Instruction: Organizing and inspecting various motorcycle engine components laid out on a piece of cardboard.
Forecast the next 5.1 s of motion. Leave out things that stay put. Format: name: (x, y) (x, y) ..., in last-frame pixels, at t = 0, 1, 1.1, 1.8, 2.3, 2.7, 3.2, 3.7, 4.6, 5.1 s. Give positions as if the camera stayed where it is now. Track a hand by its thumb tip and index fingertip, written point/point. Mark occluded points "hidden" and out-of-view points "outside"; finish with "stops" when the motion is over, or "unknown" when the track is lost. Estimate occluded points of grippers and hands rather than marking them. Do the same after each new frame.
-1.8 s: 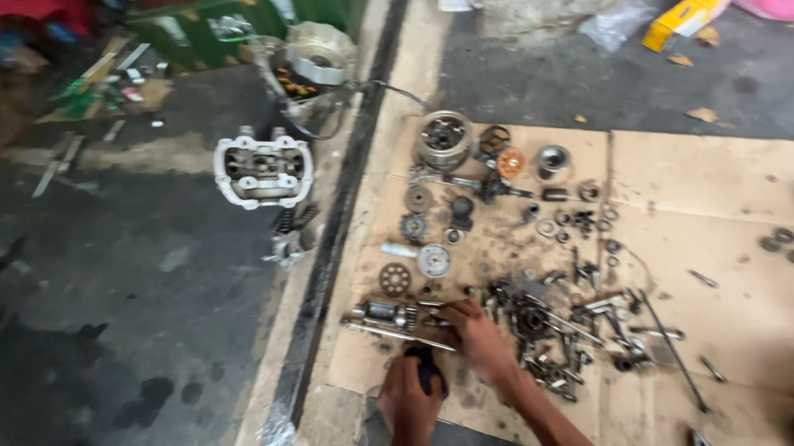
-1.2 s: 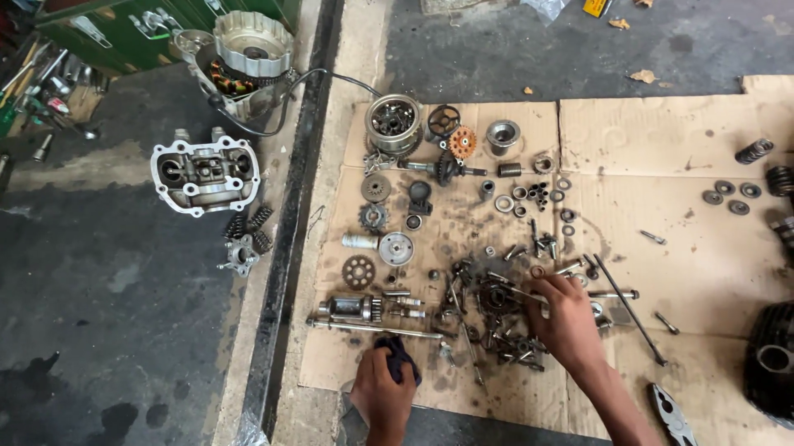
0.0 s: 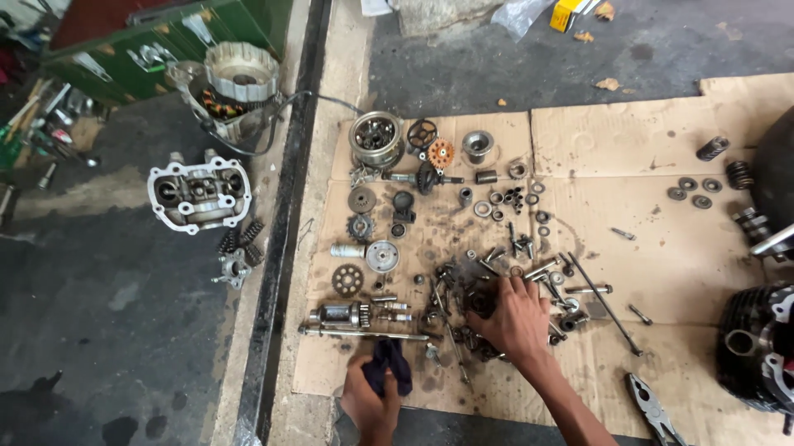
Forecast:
dark blue cloth rag: (388, 364) (480, 263) (512, 266) (529, 216) (573, 177) (536, 247) (594, 266) (568, 270) (599, 258) (619, 239)
dark toothed steel gear: (481, 301) (557, 224) (582, 224) (552, 270) (662, 229) (624, 249) hidden hidden hidden hidden
left hand: (388, 369)/(367, 358) (476, 163)/(461, 148) (494, 171)/(480, 157) (504, 128)/(494, 120) (500, 117)/(487, 128) (542, 116)/(525, 132) (616, 202)/(591, 164) (627, 148)/(594, 181) (628, 217)/(605, 215) (639, 176)/(606, 190)
right hand: (470, 319)/(495, 285) (575, 230)/(585, 222) (596, 235)/(607, 225) (561, 267)/(571, 255) (661, 248)/(668, 232) (638, 250)/(646, 236) (622, 234)/(623, 221) (651, 221)/(599, 195) (597, 247)/(612, 219) (624, 215)/(604, 214)

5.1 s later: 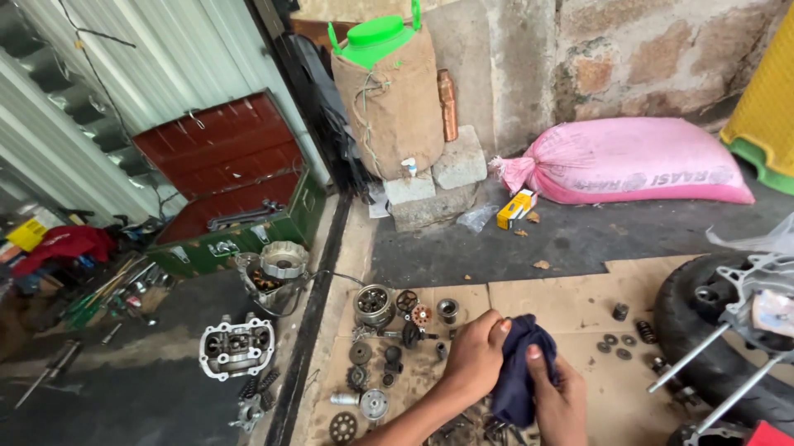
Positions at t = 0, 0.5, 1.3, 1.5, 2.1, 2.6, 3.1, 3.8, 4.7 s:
dark blue cloth rag: (521, 368) (554, 381) (502, 375) (491, 378) (506, 386) (500, 391) (505, 396) (513, 386) (508, 387)
left hand: (512, 326)/(500, 334) (540, 346)/(530, 347) (477, 307)/(502, 310) (472, 300)/(501, 327) (489, 311)/(518, 324) (486, 304)/(510, 331) (507, 324)/(526, 339) (496, 320)/(525, 333) (501, 324)/(519, 327)
right hand: (530, 352)/(521, 351) (562, 346)/(551, 346) (537, 388)/(538, 375) (518, 376)/(525, 379) (520, 380)/(545, 350) (500, 384)/(514, 360) (528, 379)/(552, 354) (527, 376)/(536, 362) (510, 379)/(518, 371)

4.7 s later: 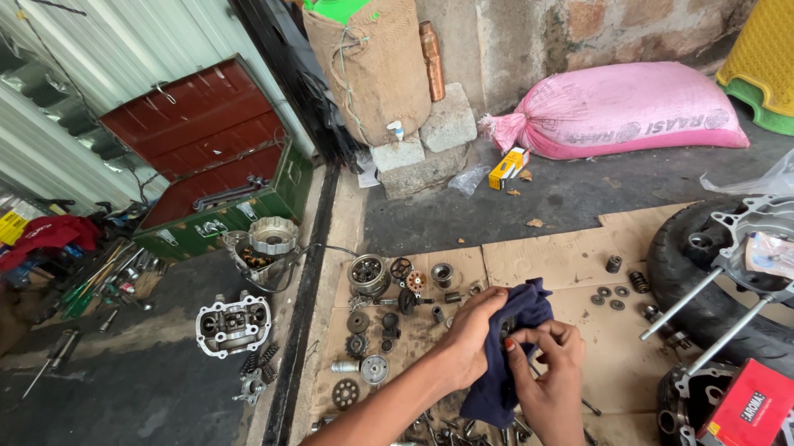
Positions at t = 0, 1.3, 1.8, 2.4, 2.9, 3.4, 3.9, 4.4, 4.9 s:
dark blue cloth rag: (506, 353) (547, 343) (541, 347) (558, 341) (545, 335) (545, 335) (566, 349) (572, 349) (554, 342)
dark toothed steel gear: (509, 328) hidden hidden (533, 329) (547, 343) (549, 333) (551, 325) (521, 305) hidden
left hand: (498, 292)/(516, 294) (538, 309)/(557, 304) (533, 306)/(552, 300) (535, 298)/(550, 292) (521, 295)/(535, 293) (518, 282)/(514, 272) (558, 362)/(564, 299) (524, 285)/(540, 292) (524, 296)/(538, 305)
right hand: (509, 345)/(516, 337) (537, 331)/(546, 320) (534, 341)/(545, 324) (595, 351)/(595, 334) (570, 348)/(566, 345) (573, 352)/(567, 348) (583, 348)/(567, 334) (615, 341)/(577, 318) (526, 362)/(539, 325)

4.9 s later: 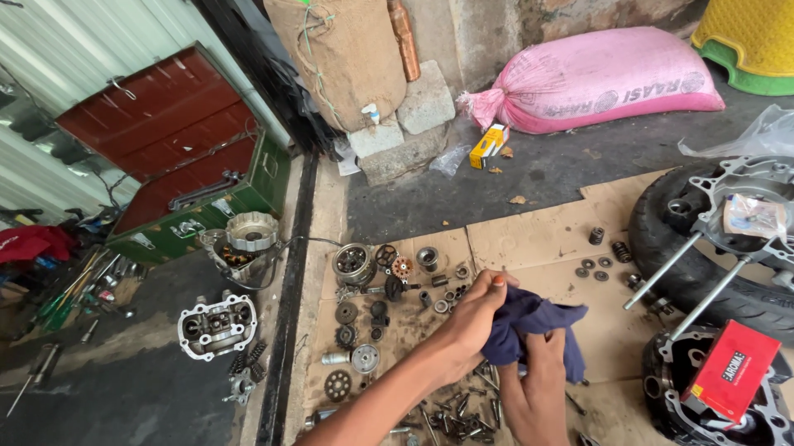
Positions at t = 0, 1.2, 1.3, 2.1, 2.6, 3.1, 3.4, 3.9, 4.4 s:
dark blue cloth rag: (531, 327) (511, 328) (512, 324) (532, 333) (545, 351) (541, 325) (522, 350) (525, 346) (542, 362)
dark toothed steel gear: hidden hidden hidden hidden (522, 314) (520, 312) (517, 310) (523, 296) (522, 291)
left hand: (500, 283)/(514, 291) (486, 274)/(505, 285) (483, 273)/(502, 282) (513, 277)/(508, 272) (520, 303)/(506, 309) (520, 309)/(504, 316) (521, 311)/(505, 317) (528, 305)/(515, 309) (516, 285)/(509, 286)
right hand: (504, 349)/(516, 311) (509, 338)/(510, 330) (508, 338)/(509, 332) (521, 337)/(523, 315) (555, 328)/(554, 320) (526, 329)/(537, 309) (533, 325)/(544, 312) (518, 333)/(520, 315) (566, 325)/(565, 319)

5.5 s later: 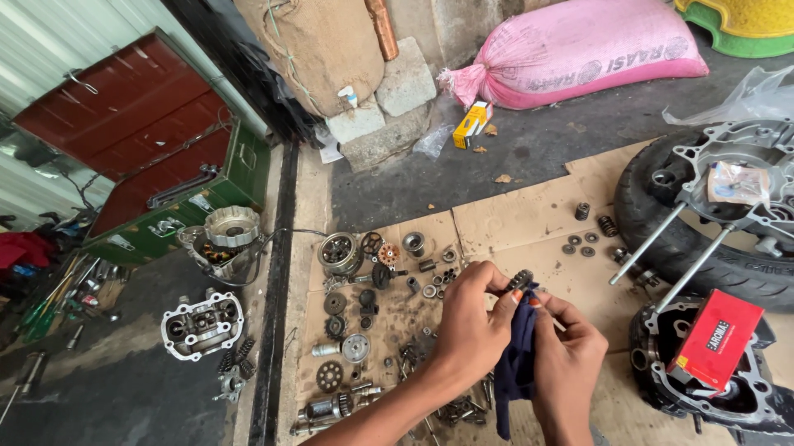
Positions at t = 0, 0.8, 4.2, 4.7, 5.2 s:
dark blue cloth rag: (516, 357) (524, 345) hidden hidden (603, 384)
dark toothed steel gear: (519, 284) (505, 283) (360, 317) stops
left hand: (517, 295)/(502, 293) (497, 279)/(492, 284) (383, 358)/(367, 346) (370, 353)/(364, 326) (393, 344)/(380, 327)
right hand: (541, 306)/(534, 297) (547, 304)/(549, 288) unknown

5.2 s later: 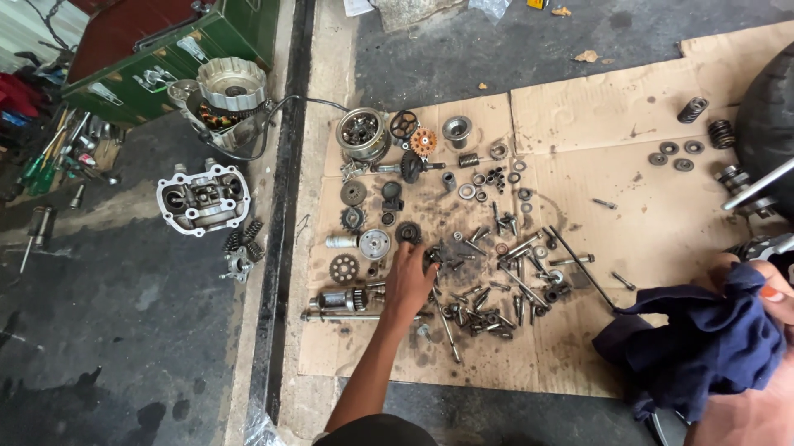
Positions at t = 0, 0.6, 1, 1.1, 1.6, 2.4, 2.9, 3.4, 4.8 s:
dark blue cloth rag: (692, 343) (534, 315) (534, 327) (535, 325) (540, 314) (558, 321) (532, 323) (571, 343) (586, 344)
small metal ring: (433, 255) (468, 282) (497, 303) (500, 302) (514, 298) (502, 298) (502, 313) (472, 198) hidden
left hand: (436, 265)/(423, 246) (507, 293)/(501, 285) (506, 306)/(510, 295) (510, 304)/(509, 293) (517, 305)/(523, 298) (509, 304)/(505, 296) (514, 323)/(513, 305) (474, 208)/(476, 195) (527, 195)/(533, 184)
right hand: (775, 305)/(754, 301) (529, 290)/(518, 265) (522, 304)/(523, 284) (526, 301)/(530, 288) (542, 295)/(541, 290) (580, 288)/(568, 273) (543, 309)/(538, 294) (545, 326)/(550, 326) (545, 328)/(551, 325)

